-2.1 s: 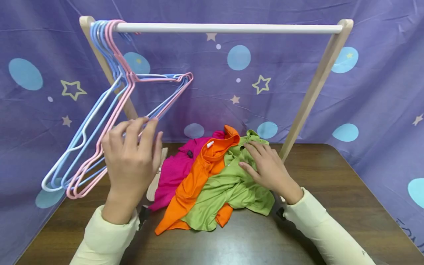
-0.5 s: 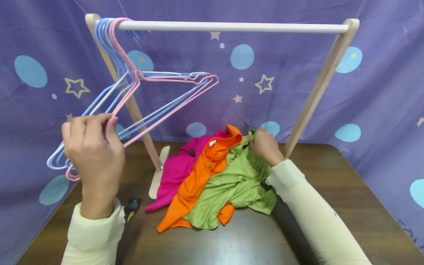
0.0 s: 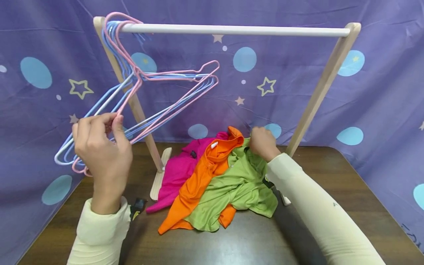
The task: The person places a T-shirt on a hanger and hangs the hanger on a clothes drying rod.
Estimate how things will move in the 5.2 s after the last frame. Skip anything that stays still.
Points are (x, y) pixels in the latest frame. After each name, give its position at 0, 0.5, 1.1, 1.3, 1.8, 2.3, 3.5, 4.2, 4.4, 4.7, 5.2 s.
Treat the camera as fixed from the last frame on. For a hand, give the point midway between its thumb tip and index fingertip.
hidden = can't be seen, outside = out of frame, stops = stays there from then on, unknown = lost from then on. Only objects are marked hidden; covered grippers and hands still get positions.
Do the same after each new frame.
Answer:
pink wire hanger: (140, 77) (154, 79) (193, 96) (198, 100) (205, 110) (199, 107) (210, 115) (207, 116) (203, 114) (199, 111) (212, 118)
left hand: (112, 115) (125, 118) (156, 130) (162, 132) (169, 135) (164, 133) (175, 141) (175, 143) (172, 142) (169, 142) (177, 145)
right hand: (251, 140) (247, 136) (248, 141) (249, 141) (251, 135) (256, 130) (257, 118) (247, 115) (247, 115) (251, 115) (242, 116)

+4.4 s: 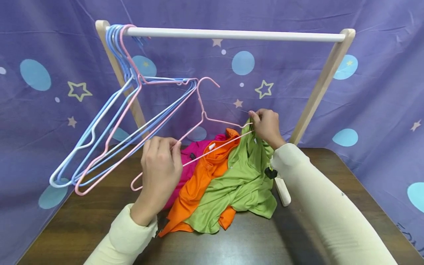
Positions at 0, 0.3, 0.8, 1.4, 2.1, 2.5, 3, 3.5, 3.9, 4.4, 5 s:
pink wire hanger: (203, 116) (200, 113) (212, 119) (197, 112) (204, 116) (212, 120) (212, 120) (208, 117) (210, 119) (215, 120) (218, 114)
left hand: (173, 144) (170, 143) (179, 147) (164, 140) (167, 140) (173, 141) (173, 141) (171, 140) (172, 141) (177, 142) (194, 143)
right hand: (246, 117) (249, 117) (241, 118) (240, 122) (241, 125) (235, 129) (226, 128) (225, 123) (223, 125) (215, 123) (217, 116)

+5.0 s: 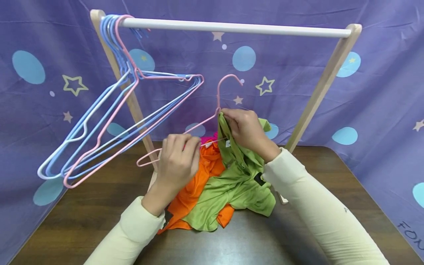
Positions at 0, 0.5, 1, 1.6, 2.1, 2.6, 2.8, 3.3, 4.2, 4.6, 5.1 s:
pink wire hanger: (218, 111) (220, 109) (220, 109) (231, 102) (243, 96) (254, 97) (253, 104) (258, 114) (257, 122) (252, 124) (261, 118)
green T-shirt: (239, 177) (242, 177) (246, 180) (248, 174) (239, 173) (234, 171) (231, 171) (224, 170) (222, 175) (221, 176) (223, 168)
left hand: (194, 141) (226, 166) (239, 173) (236, 183) (209, 174) (200, 161) (197, 159) (184, 148) (179, 145) (186, 145) (183, 148)
right hand: (217, 113) (219, 112) (219, 113) (228, 107) (240, 102) (247, 104) (248, 109) (251, 120) (251, 127) (247, 128) (257, 123)

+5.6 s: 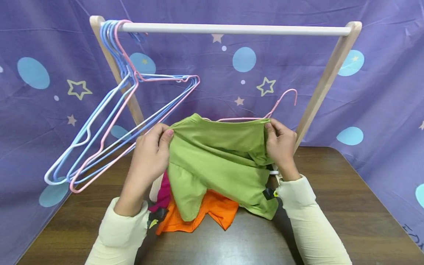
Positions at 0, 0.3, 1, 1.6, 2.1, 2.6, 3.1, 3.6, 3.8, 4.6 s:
pink wire hanger: (268, 116) (266, 117) (244, 124) (241, 125) (233, 129) (227, 126) (219, 118) (214, 115) (212, 114) (216, 115)
green T-shirt: (220, 162) (217, 164) (220, 180) (220, 180) (218, 180) (217, 176) (215, 174) (212, 171) stops
left hand: (168, 134) (165, 132) (186, 144) (192, 145) (194, 146) (187, 141) (180, 137) (175, 135) (172, 133) (176, 135)
right hand: (261, 122) (260, 124) (242, 130) (238, 130) (230, 134) (233, 134) (244, 131) (247, 130) (252, 130) (249, 129)

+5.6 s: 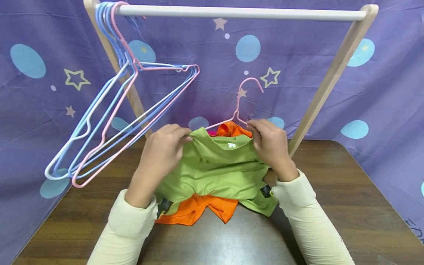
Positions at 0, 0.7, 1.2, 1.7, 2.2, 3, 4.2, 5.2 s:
pink wire hanger: (237, 116) (247, 110) (244, 111) (231, 117) (218, 108) (207, 102) (232, 117) (244, 112)
green T-shirt: (217, 169) (215, 166) (217, 167) (219, 169) (216, 165) (211, 160) (219, 169) (209, 166)
left hand: (186, 136) (178, 136) (186, 133) (192, 136) (177, 129) (165, 124) (190, 133) (163, 136)
right hand: (243, 125) (252, 119) (250, 120) (240, 126) (256, 121) (267, 120) (235, 127) (246, 120)

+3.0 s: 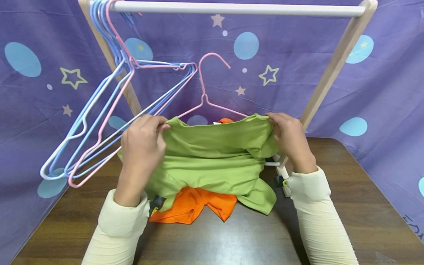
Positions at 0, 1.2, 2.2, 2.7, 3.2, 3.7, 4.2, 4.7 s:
pink wire hanger: (205, 100) (230, 115) (242, 110) (244, 109) (246, 107) (239, 111) stops
green T-shirt: (209, 158) (217, 168) (208, 164) stops
left hand: (162, 123) (188, 132) (160, 135) (154, 136) (151, 140) (158, 141) (161, 139) (158, 138)
right hand: (266, 118) (234, 125) (244, 119) (246, 117) (247, 117) (243, 120) stops

